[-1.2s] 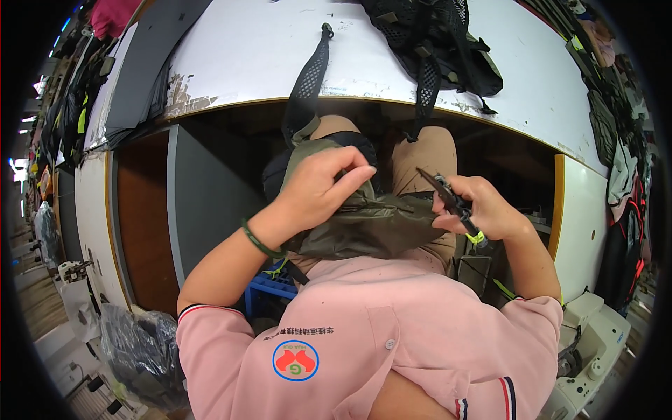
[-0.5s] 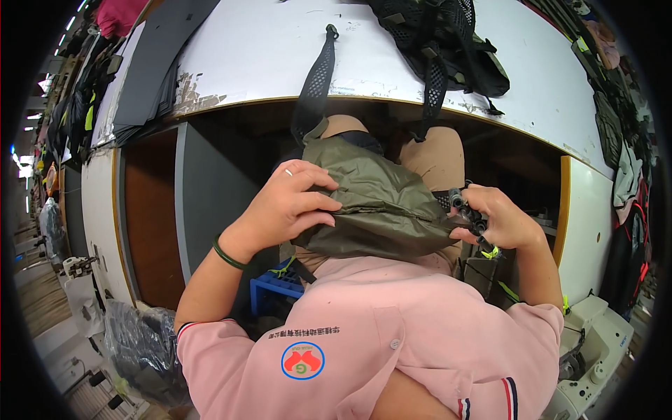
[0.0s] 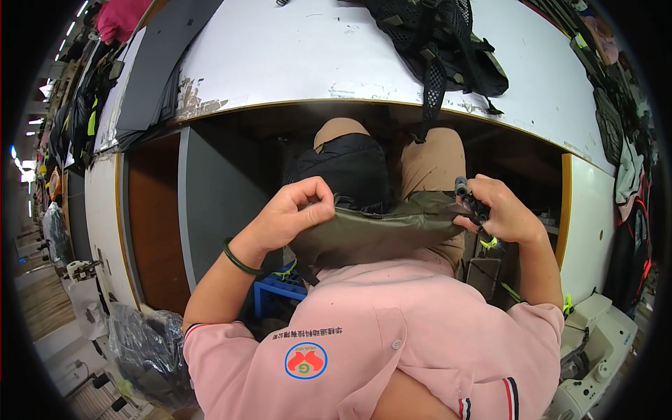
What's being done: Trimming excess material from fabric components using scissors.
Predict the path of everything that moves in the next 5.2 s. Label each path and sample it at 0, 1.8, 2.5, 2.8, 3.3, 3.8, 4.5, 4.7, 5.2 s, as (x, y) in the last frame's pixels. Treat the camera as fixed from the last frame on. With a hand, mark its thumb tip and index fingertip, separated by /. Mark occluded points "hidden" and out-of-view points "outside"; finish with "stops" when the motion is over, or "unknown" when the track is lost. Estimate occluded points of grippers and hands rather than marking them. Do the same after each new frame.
black scissors with wrapped handles: (471, 206) (416, 185) (424, 185) (424, 184) (421, 184) (417, 184) (438, 209) (430, 215) (432, 217)
olive and black backpack piece: (373, 226) (373, 222) (377, 223) (377, 223) (376, 223) (376, 223) (363, 218) (374, 222) (380, 212)
left hand: (333, 214)/(329, 210) (368, 227)/(361, 208) (368, 229)/(359, 210) (370, 226)/(360, 207) (367, 222)/(358, 206) (370, 224)/(362, 208) (325, 211)/(317, 174) (356, 230)/(352, 214) (355, 233)/(366, 230)
right hand: (459, 226)/(468, 205) (440, 172)/(448, 165) (453, 168)/(460, 162) (457, 164)/(460, 161) (454, 169)/(457, 163) (449, 169)/(451, 165) (430, 224)/(434, 212) (427, 227)/(430, 217) (426, 235)/(429, 219)

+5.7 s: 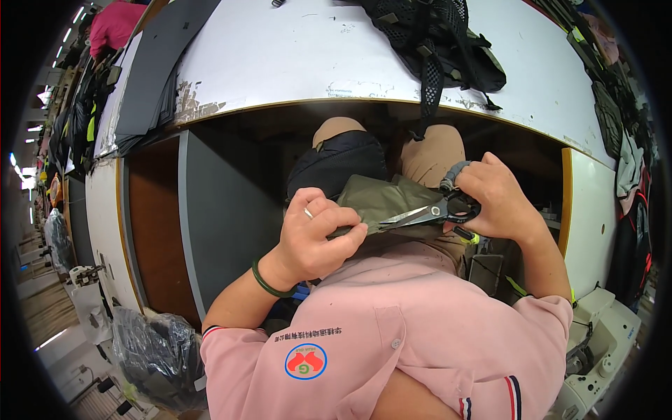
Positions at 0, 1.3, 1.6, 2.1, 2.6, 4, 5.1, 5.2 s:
black scissors with wrapped handles: (441, 210) (455, 19) (418, 1) (426, 74) (521, 36) hidden (590, 92) (574, 112)
olive and black backpack piece: (444, 46) (424, 31) (424, 40) (429, 59) (436, 40) (505, 76) (341, 98) (371, 99)
left hand: (352, 232)/(362, 232) (280, 325)/(284, 317) (288, 299)/(289, 289) (379, 6)/outside (296, 29)/(289, 11) (437, 64)/outside (244, 33)/(260, 9) (217, 81)/(264, 62)
right hand: (451, 226)/(472, 200) (431, 13)/(456, 21) (397, 8)/(419, 10) (412, 82)/(426, 68) (482, 37)/(493, 36) unknown

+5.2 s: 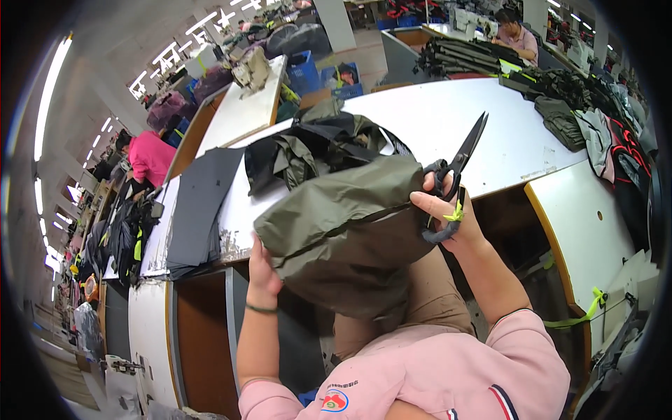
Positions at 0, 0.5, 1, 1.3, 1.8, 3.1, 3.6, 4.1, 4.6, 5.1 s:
black scissors with wrapped handles: (455, 173) (436, 224) (449, 230) (470, 213) (429, 222) (461, 234) (444, 227) (451, 255) stops
olive and black backpack piece: (346, 231) (343, 271) (386, 276) (393, 276) (393, 284) (404, 285) (396, 281) (405, 284) stops
left hand: (255, 232)/(281, 219) (288, 276)/(271, 255) (383, 273)/(384, 266) (388, 270)/(393, 269) (408, 283)/(411, 271) (410, 287)/(417, 274) (396, 290)/(391, 279) (409, 287)/(406, 280) stops
right hand: (412, 200)/(426, 189) (409, 250)/(419, 240) (422, 255)/(431, 245) (442, 238)/(450, 229) (414, 256)/(420, 245) (468, 244)/(475, 227) (439, 266)/(442, 253) (467, 272)/(474, 240) (468, 277)/(478, 247) (473, 270)/(478, 240)

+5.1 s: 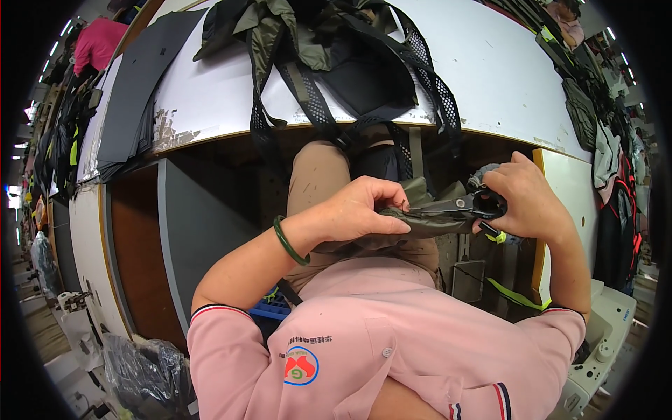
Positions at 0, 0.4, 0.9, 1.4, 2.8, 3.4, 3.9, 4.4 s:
black scissors with wrapped handles: (464, 204) (460, 200) (460, 197) (462, 220) (484, 215) (487, 228) (487, 219) (486, 219)
olive and black backpack piece: (399, 225) (401, 227) (402, 230) (382, 193) (392, 198) (397, 200) (397, 199) (403, 213)
left hand: (406, 231)/(403, 220) (406, 236)/(402, 224) (406, 238)/(401, 225) (393, 223)/(384, 212) (373, 230)/(374, 238) (375, 230)/(370, 235) (380, 228)/(376, 233) (357, 231)/(354, 221)
right hand: (480, 230)/(501, 199) (487, 200)/(499, 183) (489, 191)/(500, 178) (445, 244)/(459, 223) (498, 219)/(513, 208) (502, 230)/(517, 220) (481, 244)/(499, 222) (478, 233)/(489, 218)

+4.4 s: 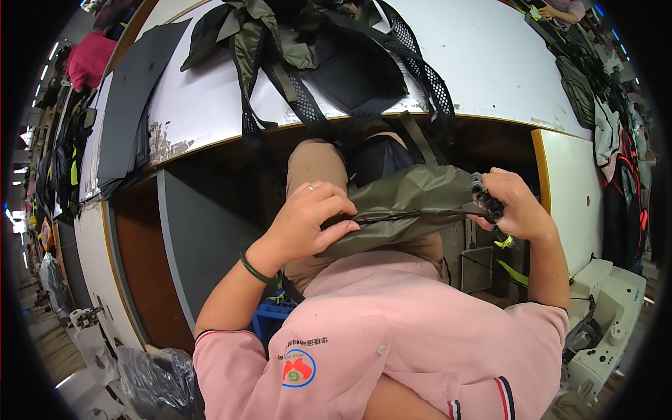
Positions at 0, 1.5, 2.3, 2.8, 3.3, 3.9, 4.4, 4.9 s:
black scissors with wrapped handles: (486, 205) (445, 212) (439, 202) (436, 163) (458, 200) (456, 202) (437, 184) (459, 177)
olive and black backpack piece: (399, 205) (397, 196) (398, 193) (387, 216) (402, 208) (403, 210) (394, 224) (395, 206)
left hand: (354, 227)/(350, 217) (362, 234)/(367, 234) (368, 228)/(370, 225) (382, 242)/(394, 224) (379, 233)/(396, 211) (382, 239)/(397, 216) (395, 240)/(398, 206) (374, 220)/(360, 214)
right hand: (479, 220)/(488, 204) (465, 218)/(481, 193) (442, 229)/(457, 192) (413, 200)/(419, 188) (471, 227)/(488, 189) (473, 225)/(490, 196) (425, 217)/(430, 196) (441, 206)/(460, 181)

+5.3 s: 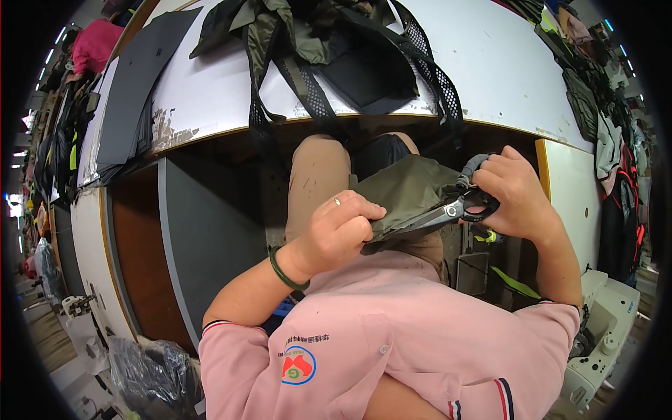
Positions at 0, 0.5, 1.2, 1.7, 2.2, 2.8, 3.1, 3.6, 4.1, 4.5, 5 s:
black scissors with wrapped handles: (455, 209) (452, 213) (391, 41) (493, 108) (392, 255) (415, 18) (405, 90) (450, 155) (503, 144) (444, 168) (477, 178)
olive and black backpack piece: (404, 194) (407, 198) (236, 291) hidden hidden hidden hidden hidden hidden hidden hidden
olive and black backpack piece: (322, 52) (322, 52) (325, 38) (382, 72) (362, 156) (276, 168) (303, 193) (342, 221) (361, 225) (378, 238) (386, 235)
left hand: (368, 228)/(358, 234) (370, 230)/(362, 236) (230, 358)/(236, 355) (276, 285)/(277, 276) (315, 80)/(305, 73) (83, 140)/(89, 125) (223, 133)/(222, 129) (319, 187)/(323, 172) (361, 176)/(370, 177) (391, 187)/(400, 188) (385, 185)/(397, 182)
right hand: (473, 209)/(488, 192) (476, 206)/(483, 190) (397, 63)/(410, 53) (458, 157)/(471, 128) (392, 283)/(389, 263) (357, 88)/(360, 53) (352, 162)/(370, 131) (402, 197)/(418, 176) (451, 170)/(461, 160) (423, 196)/(437, 175) (478, 191)/(510, 171)

